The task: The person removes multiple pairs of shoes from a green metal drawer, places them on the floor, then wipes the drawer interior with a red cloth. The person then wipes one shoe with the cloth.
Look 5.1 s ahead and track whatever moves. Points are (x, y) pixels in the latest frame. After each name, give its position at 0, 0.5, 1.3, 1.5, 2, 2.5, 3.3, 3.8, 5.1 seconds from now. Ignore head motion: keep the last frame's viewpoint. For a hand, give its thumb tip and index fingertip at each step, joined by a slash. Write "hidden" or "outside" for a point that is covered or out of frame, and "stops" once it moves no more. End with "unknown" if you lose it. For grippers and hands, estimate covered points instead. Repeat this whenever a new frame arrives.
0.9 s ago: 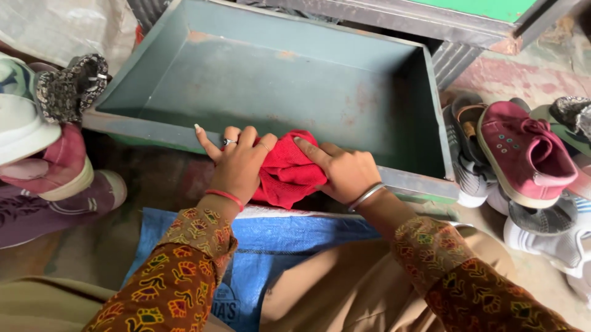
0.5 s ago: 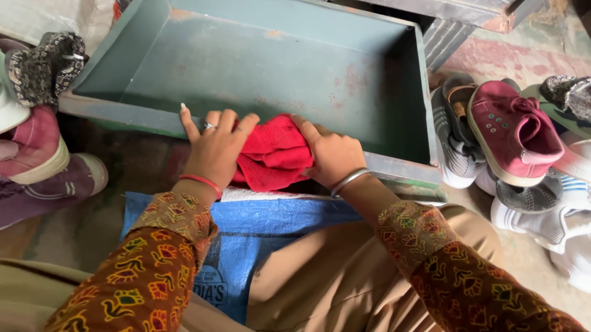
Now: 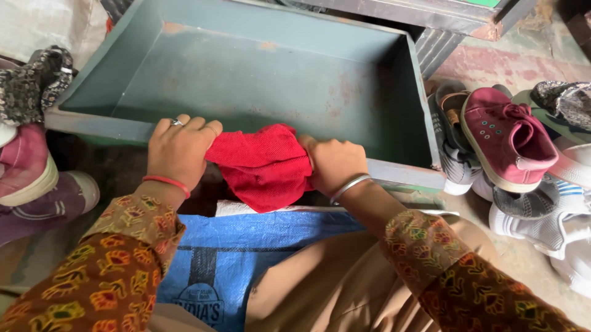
green metal drawer: (249, 90) (252, 77) (254, 24) (259, 26) (254, 13) (277, 53) stops
red cloth: (265, 167) (265, 156) (270, 86) (270, 86) (263, 81) (231, 118) (233, 140) (298, 120) (288, 121)
white sneaker with navy heel: (6, 135) (6, 135) (6, 135) (6, 135) (6, 135) (6, 135) outside (154, 173) (250, 166)
left hand: (199, 143)/(214, 135) (194, 131)/(208, 123) (211, 65)/(222, 52) (215, 58)/(222, 48) (228, 87)/(224, 37) (193, 90)/(194, 82) outside (176, 214)/(178, 201) (250, 148)/(252, 145)
right hand: (305, 166)/(304, 147) (309, 156)/(306, 133) (308, 84)/(305, 61) (311, 82)/(302, 56) (296, 94)/(291, 50) (252, 112)/(237, 83) (256, 126)/(253, 85) (312, 88)/(302, 67) (285, 125)/(293, 99)

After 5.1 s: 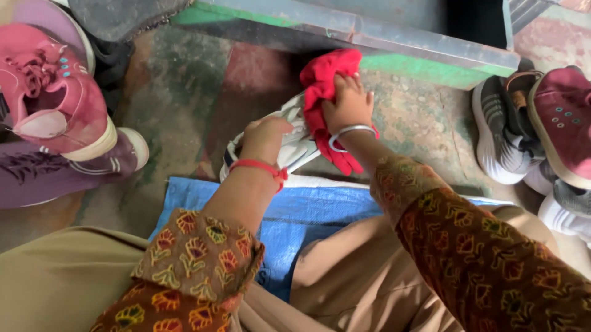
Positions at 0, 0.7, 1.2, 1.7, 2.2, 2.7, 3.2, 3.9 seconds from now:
red cloth: (328, 97) (298, 96) (295, 93) (319, 96) (334, 93) (349, 103) (304, 145) (269, 124)
white sneaker with navy heel: (282, 143) (277, 142) (278, 143) (282, 140) (281, 138) (286, 138) (267, 140) (265, 139)
left hand: (289, 125)/(290, 121) (255, 83)/(270, 84) (232, 94)/(269, 93) (231, 98)/(267, 105) (231, 92)/(262, 99) (227, 93)/(256, 102) (252, 108)/(256, 93) (267, 147)/(224, 111)
right hand: (325, 102)/(337, 73) (294, 120)/(289, 93) (295, 127)/(285, 107) (313, 124)/(306, 106) (332, 122)/(328, 107) (346, 131)/(340, 118) (311, 154)/(295, 134) (269, 162)/(251, 141)

